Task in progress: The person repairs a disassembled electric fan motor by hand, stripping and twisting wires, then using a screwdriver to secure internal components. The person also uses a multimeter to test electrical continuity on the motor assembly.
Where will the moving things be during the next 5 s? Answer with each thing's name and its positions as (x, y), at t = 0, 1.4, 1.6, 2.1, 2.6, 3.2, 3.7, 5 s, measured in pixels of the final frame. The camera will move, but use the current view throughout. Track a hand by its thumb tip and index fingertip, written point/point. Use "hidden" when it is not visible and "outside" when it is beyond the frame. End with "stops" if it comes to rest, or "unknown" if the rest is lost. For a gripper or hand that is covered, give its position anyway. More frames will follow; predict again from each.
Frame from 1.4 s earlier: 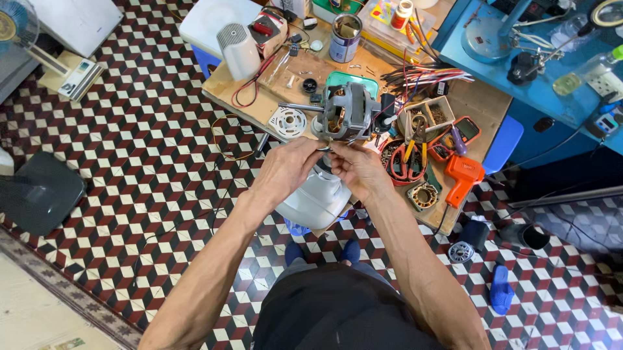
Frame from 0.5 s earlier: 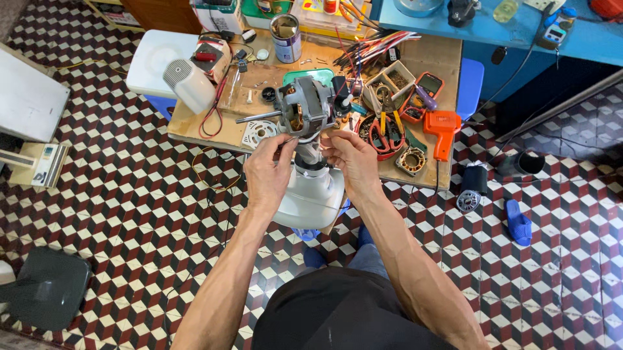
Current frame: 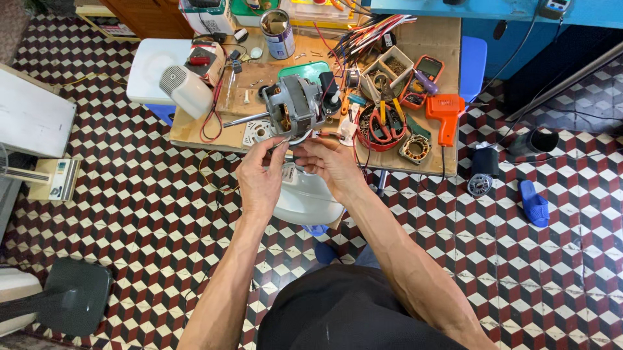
bundle of fan motor wires: (297, 140) (293, 144) (296, 141) (303, 136) (302, 151) (304, 149) (299, 148) (304, 152)
left hand: (284, 146)/(280, 139) (295, 150)/(288, 142) (296, 149)/(291, 143) (293, 148)/(297, 145) (293, 153)/(307, 155) (297, 152)/(307, 150) (293, 151)/(299, 147) (305, 150)/(306, 145)
right hand: (310, 145)/(304, 142) (308, 135)/(298, 136) (310, 133)/(301, 133) (313, 137)/(307, 135) (310, 139)/(305, 139) (342, 112)/(341, 105) (341, 82)/(336, 84) (353, 97)/(342, 82)

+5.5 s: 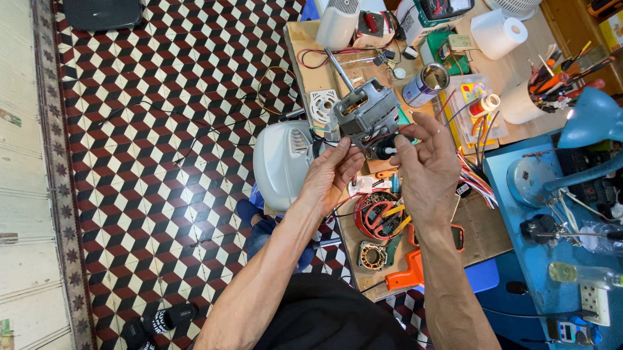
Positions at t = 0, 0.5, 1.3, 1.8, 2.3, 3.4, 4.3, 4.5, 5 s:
white zip tie: hidden hidden hidden hidden hidden hidden hidden (522, 134) (394, 68)
bundle of fan motor wires: (340, 145) (340, 147) (354, 147) (326, 148) (313, 123) stops
left hand: (342, 143)/(349, 146) (344, 146)/(349, 144) (343, 147)/(346, 145) (336, 153)/(339, 153) (297, 141)/(310, 144) (392, 48)/(396, 59) (493, 146)/(510, 147) (505, 138)/(507, 142) (423, 65)/(420, 77)
right hand: (400, 141)/(415, 115) (410, 131)/(415, 112) (402, 132)/(403, 116) (470, 191)/(461, 182) (339, 177)/(334, 175) (317, 92)/(340, 115) (379, 108)/(385, 127) (359, 112)/(364, 131) (371, 67)/(372, 75)

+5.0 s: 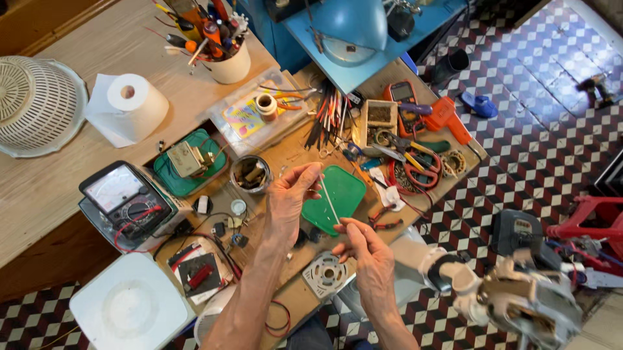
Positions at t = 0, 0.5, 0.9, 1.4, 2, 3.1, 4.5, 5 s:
white zip tie: (330, 202) (480, 292) outside (620, 322) (559, 219) outside (552, 272) (546, 268)
bundle of fan motor wires: (522, 255) (522, 255) (522, 255) (522, 255) (518, 302) (484, 285) (483, 289) (536, 303)
left hand: (313, 169)/(319, 166) outside outside outside (520, 293)/(497, 284) (481, 283)/(474, 263) (487, 282)/(472, 275) (542, 295)/(517, 303)
right hand: (355, 231)/(343, 223) outside outside (615, 319)/(596, 310) (598, 200)/(582, 199) outside (566, 255)/(546, 249) (558, 248)/(538, 249)

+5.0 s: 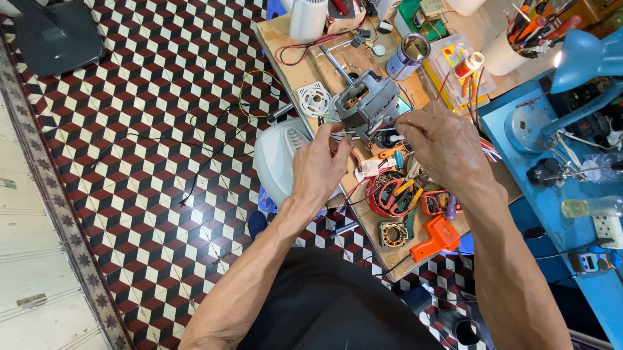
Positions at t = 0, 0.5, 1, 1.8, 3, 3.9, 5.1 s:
white zip tie: (380, 129) (384, 130) (382, 132) (358, 139) (357, 141) stops
bundle of fan motor wires: (341, 134) (352, 138) (355, 138) (336, 130) (330, 114) stops
left hand: (348, 137)/(341, 126) (351, 139)/(352, 133) (349, 136)/(345, 132) (343, 151)/(340, 153) (337, 135)/(341, 135) (339, 141)/(341, 140) (335, 138)/(340, 137)
right hand: (403, 129)/(399, 123) (404, 131)/(402, 127) (402, 131)/(401, 125) (363, 151)/(367, 143) (364, 153)/(361, 147) (359, 149)/(358, 148) (365, 156)/(362, 152)

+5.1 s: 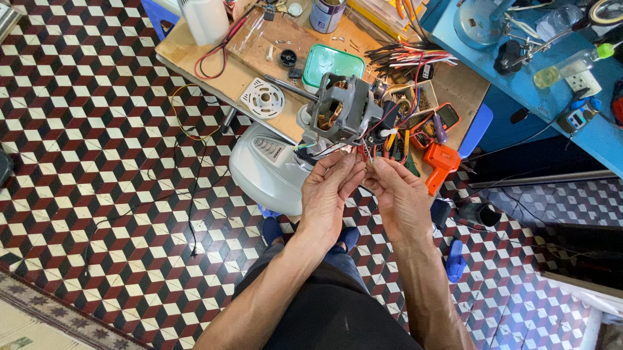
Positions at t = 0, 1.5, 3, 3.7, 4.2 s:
white zip tie: (369, 157) (364, 148) (360, 151) (348, 145) (344, 152)
bundle of fan motor wires: (333, 149) (334, 151) (333, 153) (323, 149) (317, 150)
left hand: (345, 161)/(346, 154) (350, 159)/(352, 155) (350, 154)/(359, 159) (339, 151)/(347, 151) (330, 155)/(340, 155)
right hand: (382, 164)/(375, 159) (368, 161)/(369, 159) (366, 164)/(369, 152) (363, 158)/(366, 152) (354, 166)/(355, 160)

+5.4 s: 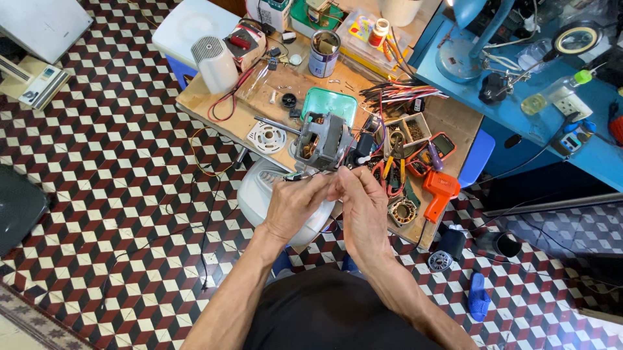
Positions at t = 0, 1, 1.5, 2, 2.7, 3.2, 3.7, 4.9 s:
left hand: (328, 186)/(329, 180) (270, 179)/(273, 170) (288, 177)/(300, 182) (308, 168)/(309, 173) (313, 167)/(314, 171) (312, 185)/(310, 177) (302, 177)/(308, 171) (312, 182)/(319, 170)
right hand: (347, 171)/(343, 185) (385, 188)/(372, 189) (329, 179)/(333, 171) (325, 179)/(327, 173) (327, 178)/(330, 167) (325, 178)/(332, 176) (330, 179)/(330, 174) (326, 183)/(324, 174)

